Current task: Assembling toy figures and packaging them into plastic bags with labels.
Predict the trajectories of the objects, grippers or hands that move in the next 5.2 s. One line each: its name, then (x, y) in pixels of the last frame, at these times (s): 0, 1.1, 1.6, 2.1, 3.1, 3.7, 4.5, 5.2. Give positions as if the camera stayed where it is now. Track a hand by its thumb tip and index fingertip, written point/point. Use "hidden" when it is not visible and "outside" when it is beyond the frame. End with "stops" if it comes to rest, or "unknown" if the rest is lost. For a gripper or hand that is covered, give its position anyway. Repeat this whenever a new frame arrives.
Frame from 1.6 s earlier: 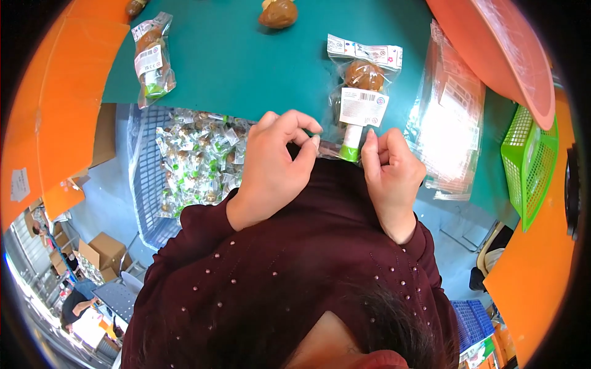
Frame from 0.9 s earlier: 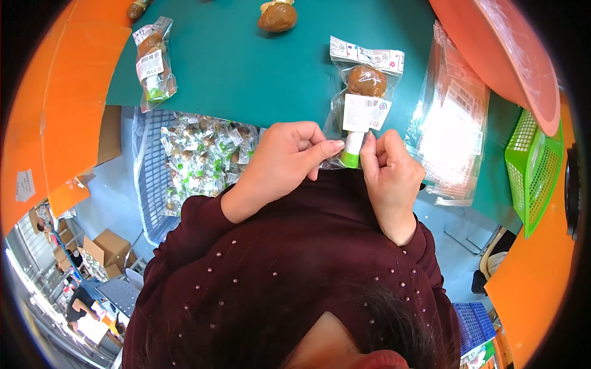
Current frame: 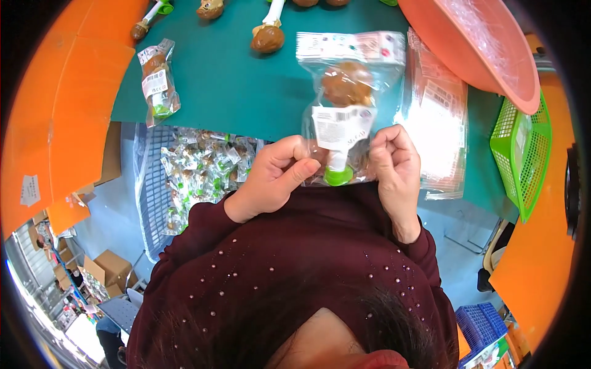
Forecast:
bagged toy figure: (345, 113) (204, 203) hidden hidden hidden hidden hidden hidden
brown-haired toy figure with green base: (273, 18) (273, 18) (273, 18) (299, 40) (430, 185) (439, 192) (464, 179) (471, 162)
left hand: (313, 164)/(302, 173) (175, 234)/(168, 241) (185, 181)/(186, 186) (299, 55)/(302, 15) (469, 136)/(477, 135) (481, 152)/(491, 140) (492, 143)/(493, 141) (485, 140)/(501, 124)
right hand: (367, 145)/(374, 146) (302, 211)/(294, 220) (311, 201)/(311, 210) (435, 163)/(445, 154) (467, 194)/(474, 187) (478, 197)/(480, 188) (498, 190)/(506, 167) (512, 168)/(502, 153)

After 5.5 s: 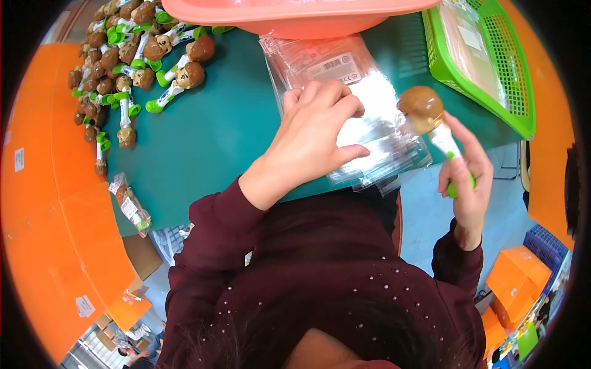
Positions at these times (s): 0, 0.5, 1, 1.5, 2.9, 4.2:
brown-haired toy figure with green base: (440, 135) (407, 170) (381, 181) (382, 184) (406, 172) (377, 153)
clear plastic bag with label: (345, 100) (342, 98) (347, 99) (345, 103) (346, 107) (336, 111)
left hand: (360, 149)/(359, 112) (366, 122)/(370, 106) (372, 143)/(374, 122) (354, 135)/(381, 117) (381, 128)/(378, 126) (366, 184)/(367, 125)
right hand: (454, 151)/(443, 115) (408, 188)/(417, 154) (386, 195)/(394, 168) (389, 195)/(392, 168) (413, 194)/(408, 141) (390, 166)/(399, 121)

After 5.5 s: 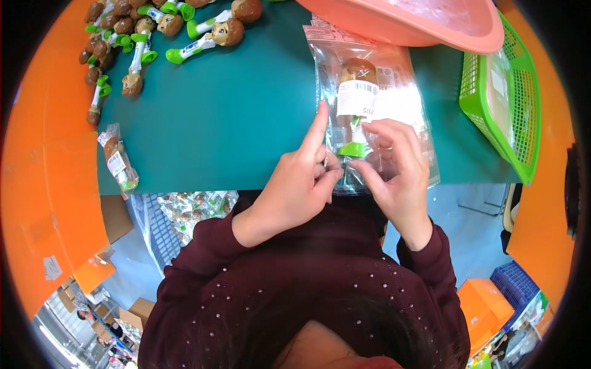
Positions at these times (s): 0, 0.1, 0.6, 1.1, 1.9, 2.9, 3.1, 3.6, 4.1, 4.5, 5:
brown-haired toy figure with green base: (356, 105) (350, 103) (325, 92) (318, 106) (302, 86) (305, 78) (304, 81) (294, 114) (288, 123) (277, 136) (268, 145)
clear plastic bag with label: (352, 101) (345, 101) (320, 95) (314, 107) (299, 86) (301, 78) (300, 82) (290, 115) (284, 126) (274, 138) (266, 143)
left hand: (336, 175)/(323, 105) (332, 175)/(322, 109) (312, 164)/(292, 113) (304, 171)/(285, 126) (289, 151)/(274, 108) (289, 149)/(269, 101) (292, 155)/(269, 104) (279, 187)/(265, 134) (288, 198)/(265, 145) (292, 212)/(271, 158) (281, 218)/(260, 162)
right hand: (357, 160)/(369, 136) (351, 158)/(361, 133) (343, 155)/(356, 132) (316, 185)/(312, 182) (302, 177)/(298, 169) (501, 34)/(494, 17) (510, 64)/(511, 48) (308, 173)/(317, 144) (328, 190)/(321, 171) (299, 181)/(306, 160) (292, 191)/(279, 180)

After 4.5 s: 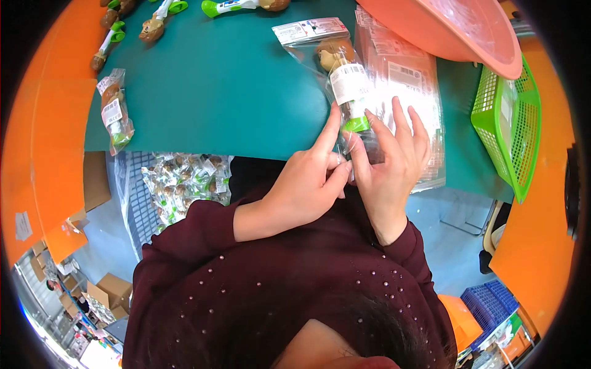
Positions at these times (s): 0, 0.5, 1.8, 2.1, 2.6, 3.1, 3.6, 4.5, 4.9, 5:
brown-haired toy figure with green base: (347, 86) (339, 90) (342, 128) (341, 155) (342, 167) (345, 156) (344, 157) (341, 152) stops
clear plastic bag with label: (343, 87) (337, 88) (342, 130) (339, 155) (340, 166) (341, 157) (341, 158) (338, 152) stops
left hand: (347, 168)/(331, 108) (335, 171)/(320, 109) (322, 193)/(318, 140) (320, 223)/(321, 169) (298, 199)/(323, 195) (314, 187)/(312, 188) (318, 186)/(313, 186) (317, 191)/(312, 195) (315, 195)/(303, 192) (318, 197)/(306, 193)
right hand: (357, 137)/(372, 115) (349, 145)/(348, 125) (354, 194)/(350, 175) (338, 203)/(346, 189) (335, 209)/(341, 200) (369, 223)/(373, 215) (348, 199)/(351, 187) (335, 196)/(365, 172) (350, 194)/(359, 183) (352, 190)/(361, 181)

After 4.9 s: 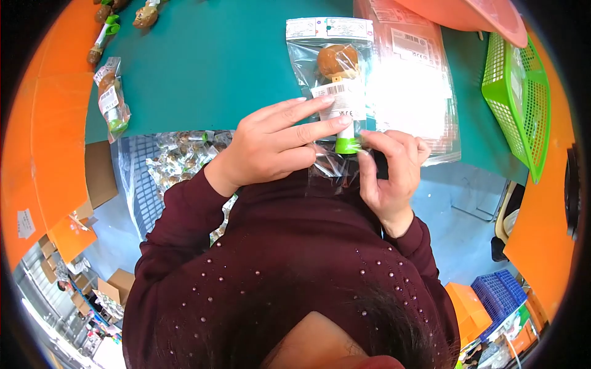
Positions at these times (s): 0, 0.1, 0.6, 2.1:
left hand: (317, 152)/(302, 148) (320, 155)/(305, 150) (315, 147)/(310, 149) (314, 132)/(329, 137)
right hand: (358, 151)/(368, 134) (360, 147)/(370, 131) (371, 143)/(367, 130) (348, 149)/(349, 135)

